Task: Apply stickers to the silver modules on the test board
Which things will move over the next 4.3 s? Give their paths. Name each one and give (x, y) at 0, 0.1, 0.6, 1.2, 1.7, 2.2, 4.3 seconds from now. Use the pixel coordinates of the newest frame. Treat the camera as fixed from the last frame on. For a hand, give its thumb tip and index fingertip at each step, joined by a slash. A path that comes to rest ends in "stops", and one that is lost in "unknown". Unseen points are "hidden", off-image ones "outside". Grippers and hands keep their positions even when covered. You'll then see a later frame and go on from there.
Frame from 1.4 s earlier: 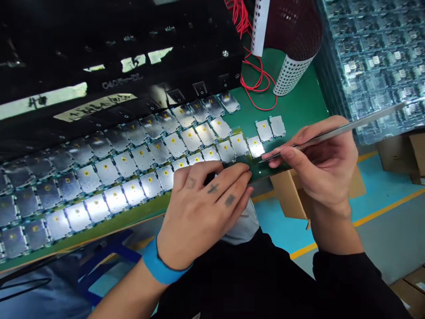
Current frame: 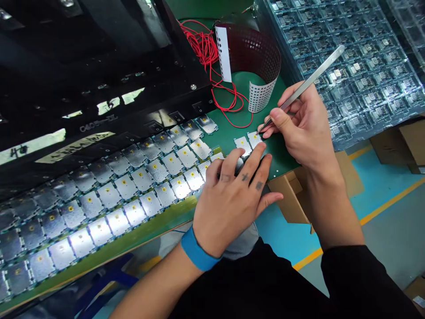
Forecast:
metal tweezers: (304, 87) (305, 87) (307, 91) (264, 130) (257, 130) (286, 98) hidden
left hand: (278, 194)/(269, 156) (279, 193)/(269, 157) (280, 191)/(271, 156) (254, 170)/(248, 148) (258, 162)/(247, 140) (246, 176)/(234, 150) unknown
right hand: (268, 109)/(277, 104) (269, 108)/(279, 104) (276, 107)/(283, 105) (261, 135)/(257, 136) (266, 131)/(259, 127) (298, 124)/(292, 95) unknown

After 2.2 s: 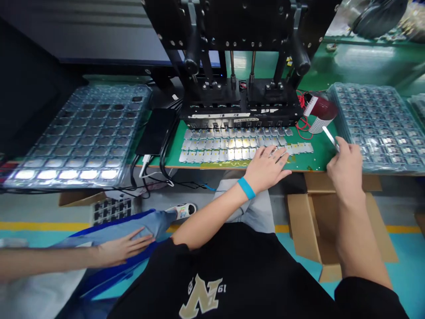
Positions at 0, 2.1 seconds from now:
black fixture clamp lever: (192, 53) (202, 61)
black fixture clamp lever: (299, 55) (304, 64)
left hand: (290, 172)/(287, 154) (227, 100)/(227, 63)
right hand: (335, 155)/(334, 137) (290, 87)/(293, 66)

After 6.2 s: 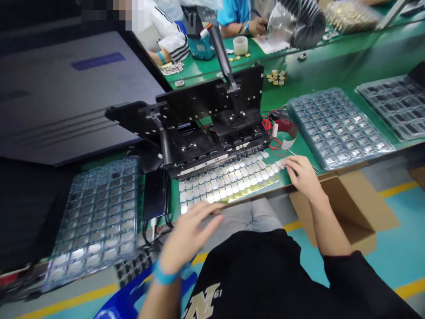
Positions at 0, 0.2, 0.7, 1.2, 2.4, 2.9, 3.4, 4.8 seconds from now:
black fixture clamp lever: (165, 146) (165, 146) (165, 146) (165, 146) (165, 146) (174, 154) (141, 72) (135, 78)
black fixture clamp lever: (220, 49) (220, 49) (220, 49) (220, 49) (220, 49) (251, 123) (246, 134) (244, 120)
left hand: (238, 212)/(244, 196) (278, 183)/(279, 169) (281, 170)/(280, 165) (234, 145)/(234, 142) (241, 148)/(243, 142) (187, 151)/(186, 141) (157, 81)/(129, 46) (120, 162)/(119, 160)
right hand: (286, 166)/(280, 162) (284, 167)/(279, 164) (288, 167)/(283, 162) (246, 141)/(241, 138) unknown

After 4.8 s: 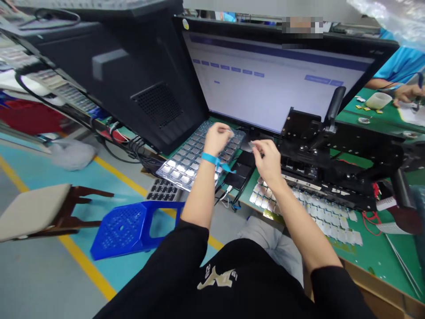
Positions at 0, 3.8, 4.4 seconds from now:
left hand: (232, 132)/(231, 130) (268, 219)/(279, 209) (337, 244)/(336, 238)
right hand: (254, 147)/(248, 144) (349, 245)/(343, 233) (345, 248)/(342, 242)

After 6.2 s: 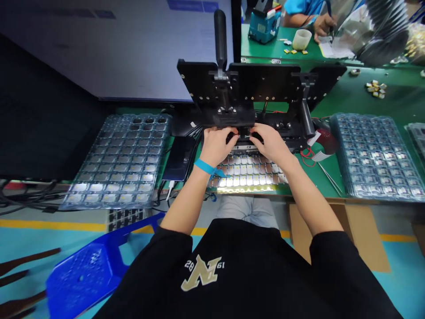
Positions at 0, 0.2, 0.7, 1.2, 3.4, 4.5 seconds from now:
black fixture clamp lever: (220, 37) (220, 37) (220, 37) (220, 37) hidden (227, 115)
left hand: (235, 136)/(235, 134) (249, 166)/(253, 156) (281, 191)/(281, 186) (274, 182)/(274, 178) unknown
right hand: (252, 139)/(249, 134) (288, 163)/(283, 156) (289, 190)/(285, 185) (289, 181)/(284, 174) (228, 137)/(225, 138) (276, 179)/(275, 178)

